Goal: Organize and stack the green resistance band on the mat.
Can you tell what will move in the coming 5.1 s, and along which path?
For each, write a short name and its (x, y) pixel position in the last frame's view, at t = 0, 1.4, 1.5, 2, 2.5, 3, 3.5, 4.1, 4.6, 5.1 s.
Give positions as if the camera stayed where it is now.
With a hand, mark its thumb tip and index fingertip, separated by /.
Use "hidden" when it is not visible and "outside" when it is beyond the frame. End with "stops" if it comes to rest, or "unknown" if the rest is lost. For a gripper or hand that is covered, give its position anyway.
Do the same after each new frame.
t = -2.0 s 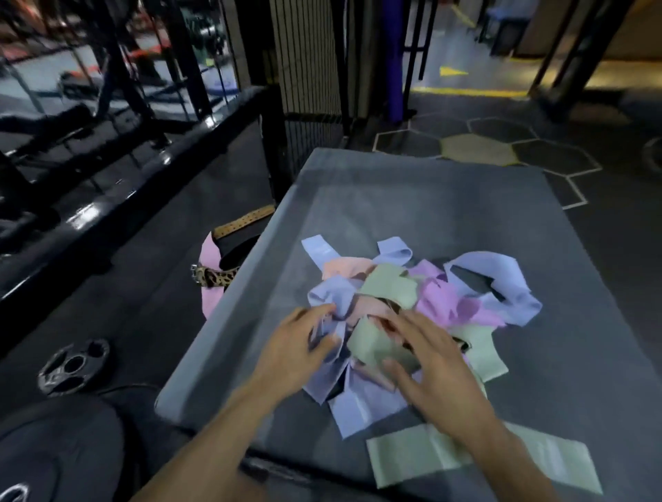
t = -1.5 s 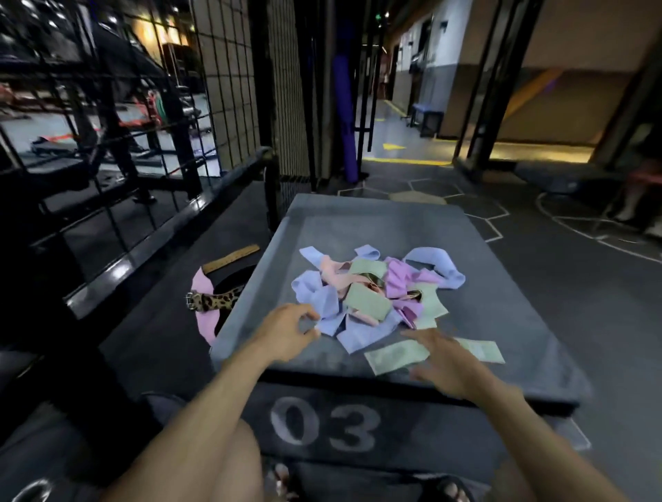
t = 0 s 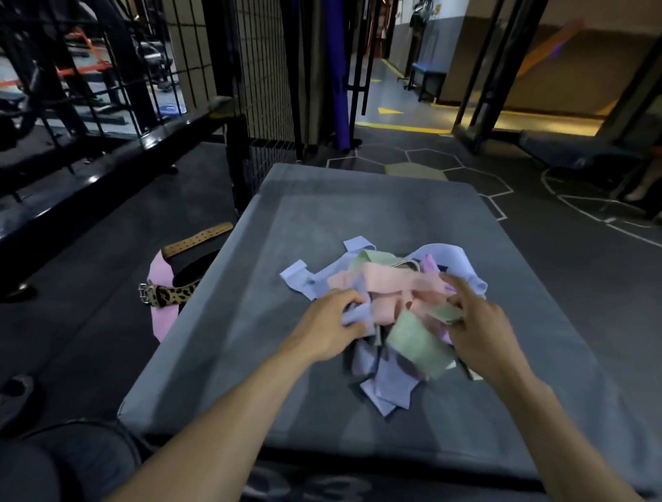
light green resistance band: hidden (223, 317) (226, 312) (221, 280) (210, 327) (216, 333) (175, 303) (155, 343) (190, 339) (203, 329)
pile of pastel resistance bands: (398, 305) (377, 318) stops
left hand: (364, 326)/(366, 311) (138, 276)/(147, 278) (143, 273)/(150, 268) (180, 310)/(193, 301) (179, 379)/(204, 381) (191, 370)/(210, 359) (176, 287)/(172, 279) (204, 306)/(221, 321) (213, 321)/(187, 344) (204, 351)/(186, 367)
right hand: (452, 321)/(433, 276) (306, 350)/(303, 337) (308, 328)/(303, 320) (283, 250)/(282, 256) (253, 270)/(238, 258) (257, 283)/(244, 276) (203, 318)/(193, 294) (239, 240)/(223, 245) (245, 265)/(234, 253) (235, 259)/(224, 256)

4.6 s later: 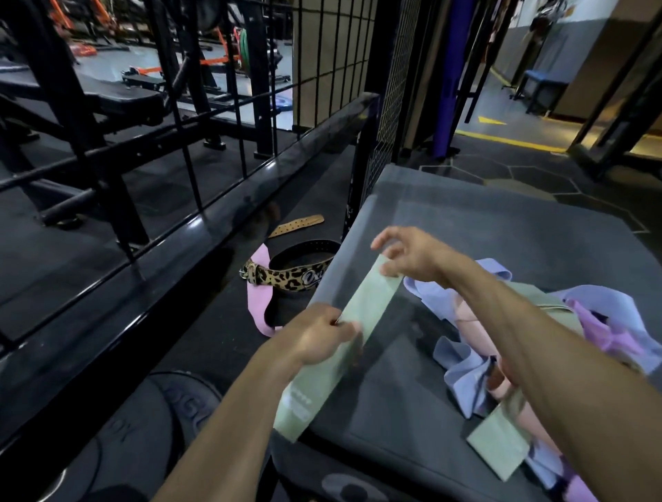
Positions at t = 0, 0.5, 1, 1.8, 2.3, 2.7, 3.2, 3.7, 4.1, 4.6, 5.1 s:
light green resistance band: (346, 340) (351, 316) (392, 404) stops
light green resistance band: (548, 307) (548, 307) (548, 307) (534, 303) (568, 302) (579, 301) (656, 308) (552, 330) (424, 305) (426, 343) (447, 308)
left hand: (360, 325)/(335, 343) (345, 352)/(332, 366) (330, 349)/(303, 378) (385, 326)/(386, 331) (404, 328)/(404, 333) (412, 330)/(414, 334) (414, 329)/(421, 329) (455, 280)/(447, 260) (333, 247)/(351, 252) (399, 260)/(405, 255) (420, 340)/(427, 322)
right hand: (387, 270)/(377, 255) (365, 259)/(356, 255) (375, 265)/(364, 254) (563, 318)/(545, 298) (582, 291)/(574, 291) (603, 284)/(594, 266) outside (495, 282)/(487, 278) (477, 344)/(470, 323) (449, 335)/(441, 327) (453, 217)/(462, 214)

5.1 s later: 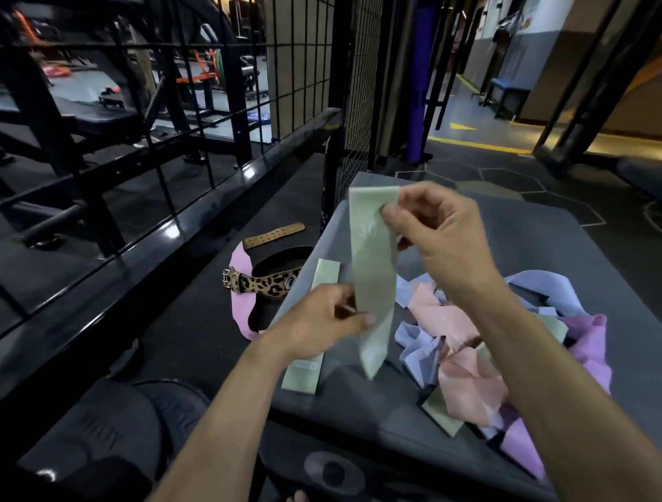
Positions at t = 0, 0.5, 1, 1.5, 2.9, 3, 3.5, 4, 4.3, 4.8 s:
light green resistance band: (373, 279) (331, 270) (302, 299) (300, 302) (350, 297) stops
light green resistance band: (459, 271) (459, 271) (459, 271) (459, 271) (464, 274) (473, 267) (445, 280) (418, 300) (410, 328) (426, 298)
left hand: (372, 317)/(379, 303) (335, 324)/(320, 338) (304, 348)/(295, 354) (300, 352)/(289, 356) (365, 319)/(358, 320) (364, 315)/(359, 316) (414, 275)/(397, 245) (418, 303)/(431, 309) (391, 288)/(410, 308) (401, 347)/(413, 339)
right hand: (385, 211)/(389, 208) (372, 216)/(374, 214) (334, 263)/(338, 260) (335, 266)/(339, 262) (496, 281)/(493, 295) (510, 266)/(508, 281) (480, 225)/(470, 221) (430, 267)/(431, 252) (445, 240)/(434, 246) (467, 209)/(444, 211)

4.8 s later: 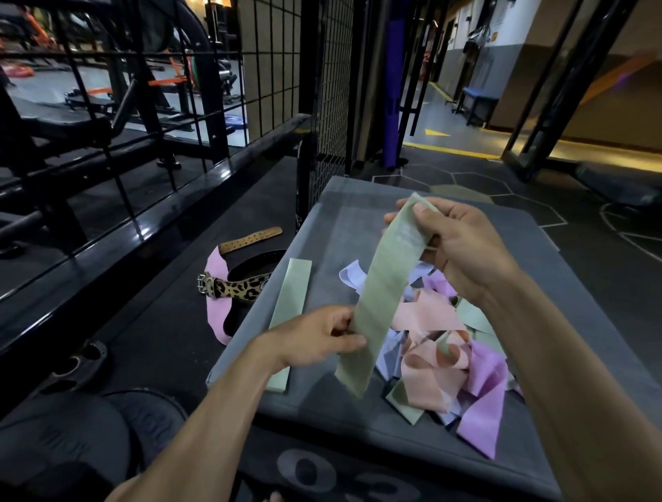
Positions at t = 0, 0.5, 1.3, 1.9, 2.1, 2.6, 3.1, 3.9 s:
light green resistance band: (383, 293) (365, 305) (339, 291) (309, 273) (293, 290) (284, 313) (279, 316) (291, 289)
left hand: (362, 341)/(374, 333) (294, 266)/(291, 257) (340, 304)/(341, 279) (299, 331)/(288, 343) (282, 335)/(267, 341) (283, 343)/(267, 356) (265, 348)/(252, 359) (333, 326)/(328, 319)
right hand: (417, 209)/(397, 211) (435, 277)/(427, 272) (346, 222)/(349, 221) (346, 200)/(350, 202) (323, 234)/(327, 233) (307, 269)/(312, 263) (304, 265)/(313, 260) (464, 290)/(459, 288)

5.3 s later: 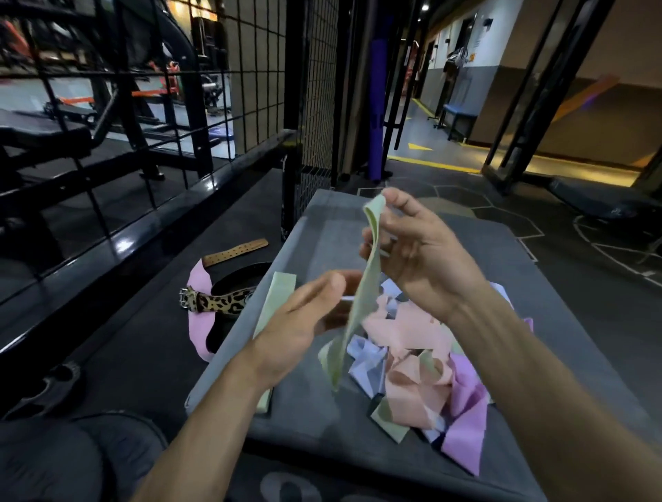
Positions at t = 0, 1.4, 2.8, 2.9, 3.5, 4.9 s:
light green resistance band: (362, 292) (322, 326) (318, 316) (311, 316) (266, 320) (261, 337)
left hand: (344, 277)/(369, 280) (308, 274)/(321, 272) (305, 336)/(305, 346) (297, 344)/(292, 355) (258, 352)/(245, 358) (245, 348)/(239, 351)
right hand: (373, 222)/(378, 200) (324, 289)/(318, 320) (369, 239)/(373, 234) (364, 236)/(368, 231) (291, 265)/(292, 262) (271, 269)/(282, 271)

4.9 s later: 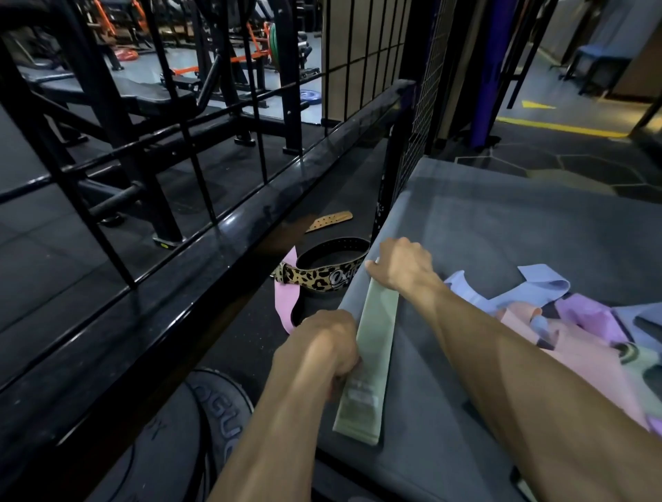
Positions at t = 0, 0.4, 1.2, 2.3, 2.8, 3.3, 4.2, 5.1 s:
light green resistance band: (372, 352) (400, 345) (400, 345) (400, 345) (400, 345) (400, 345) (400, 345) hidden
light green resistance band: (638, 367) outside outside outside (628, 403) (632, 445) (414, 331) (374, 342)
left hand: (348, 357)/(339, 356) (430, 346)/(432, 346) (514, 376)/(514, 373) (513, 350)/(512, 335) (558, 314)/(569, 284) (509, 270)/(493, 244) (373, 364)/(357, 369) (358, 374)/(342, 370)
right hand: (373, 257)/(385, 259) (521, 289)/(516, 288) outside (614, 211)/(595, 227) (523, 310)/(505, 301) (532, 264)/(522, 254) (448, 249)/(454, 243) (386, 266)/(389, 261)

